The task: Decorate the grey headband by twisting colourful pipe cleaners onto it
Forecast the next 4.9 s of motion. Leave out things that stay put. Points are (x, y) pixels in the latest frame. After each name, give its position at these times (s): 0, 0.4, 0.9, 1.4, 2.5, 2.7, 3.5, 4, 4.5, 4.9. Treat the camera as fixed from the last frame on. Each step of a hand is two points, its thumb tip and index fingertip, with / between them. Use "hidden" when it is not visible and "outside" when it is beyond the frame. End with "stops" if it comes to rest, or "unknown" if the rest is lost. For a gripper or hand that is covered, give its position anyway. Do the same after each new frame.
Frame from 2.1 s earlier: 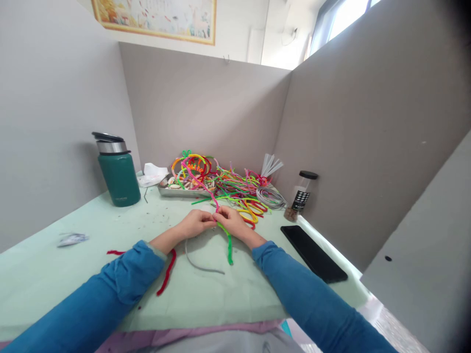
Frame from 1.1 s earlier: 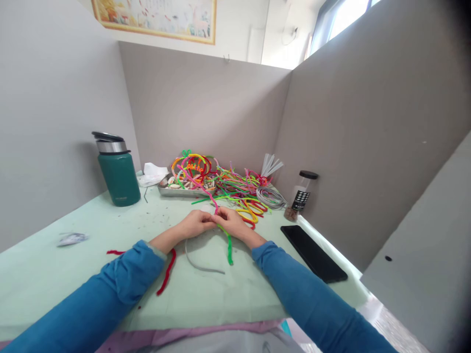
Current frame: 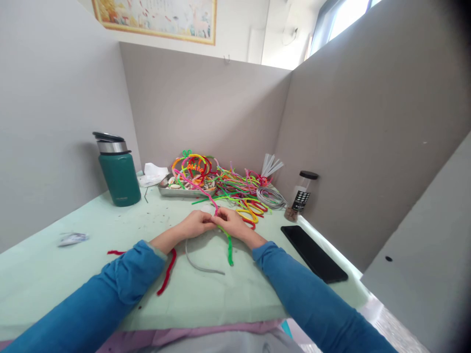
right hand: (213, 219)/(217, 221) (213, 218)/(217, 222) (211, 218)/(217, 222) (213, 216)/(217, 221) (216, 218)/(216, 222) (216, 218)/(215, 220) (215, 218)/(210, 214) (214, 217)/(210, 215) stops

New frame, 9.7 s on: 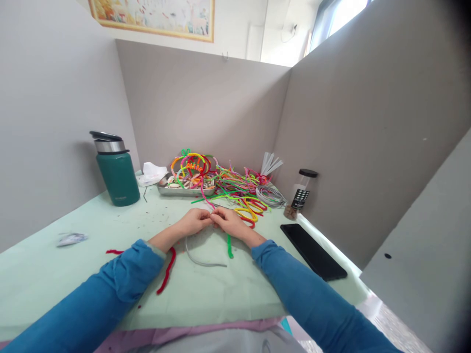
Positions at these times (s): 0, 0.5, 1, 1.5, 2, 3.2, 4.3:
pink pipe cleaner: (202, 194) (203, 194) (203, 194) (203, 194) (203, 195) (204, 195) (212, 192)

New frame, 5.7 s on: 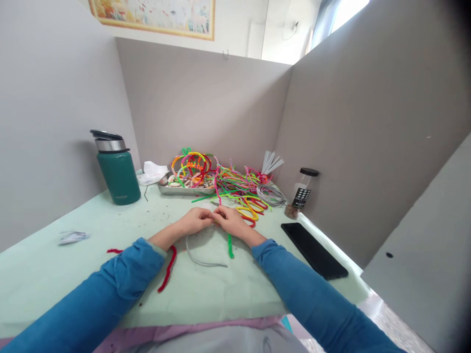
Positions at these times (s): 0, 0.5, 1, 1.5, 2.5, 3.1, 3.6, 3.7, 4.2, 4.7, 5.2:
pink pipe cleaner: (217, 191) (217, 191) (215, 190) (215, 190) (214, 191) (217, 193) (213, 193) (214, 193) (208, 194) stops
left hand: (212, 223)/(214, 225) (214, 222)/(212, 225) (215, 221)/(212, 225) (216, 220)/(213, 225) (216, 218)/(214, 218) (217, 217)/(218, 215) (217, 217)/(214, 220) (217, 217)/(214, 221) (216, 220)/(214, 225) (211, 211)/(209, 216) (211, 210)/(208, 215)

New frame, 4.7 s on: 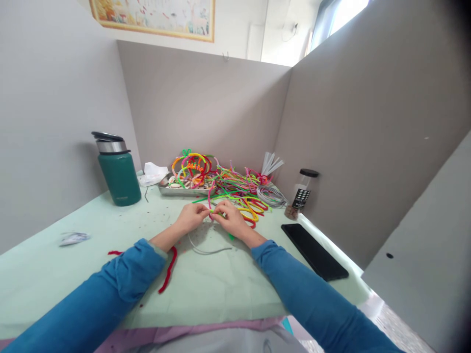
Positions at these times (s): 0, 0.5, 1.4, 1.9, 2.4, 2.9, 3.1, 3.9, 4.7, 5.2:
pink pipe cleaner: (209, 195) (208, 197) (207, 223) (209, 225) (211, 224) (211, 224) (213, 228) (221, 208) (235, 227) (236, 225)
right hand: (213, 215)/(215, 216) (211, 220)/(207, 217) (209, 222)/(211, 224) (212, 216)/(215, 223) (215, 212)/(220, 217) (213, 212)/(217, 218) (217, 209)/(224, 218) (218, 210)/(212, 200) (213, 217)/(218, 219) (214, 218)/(215, 219)

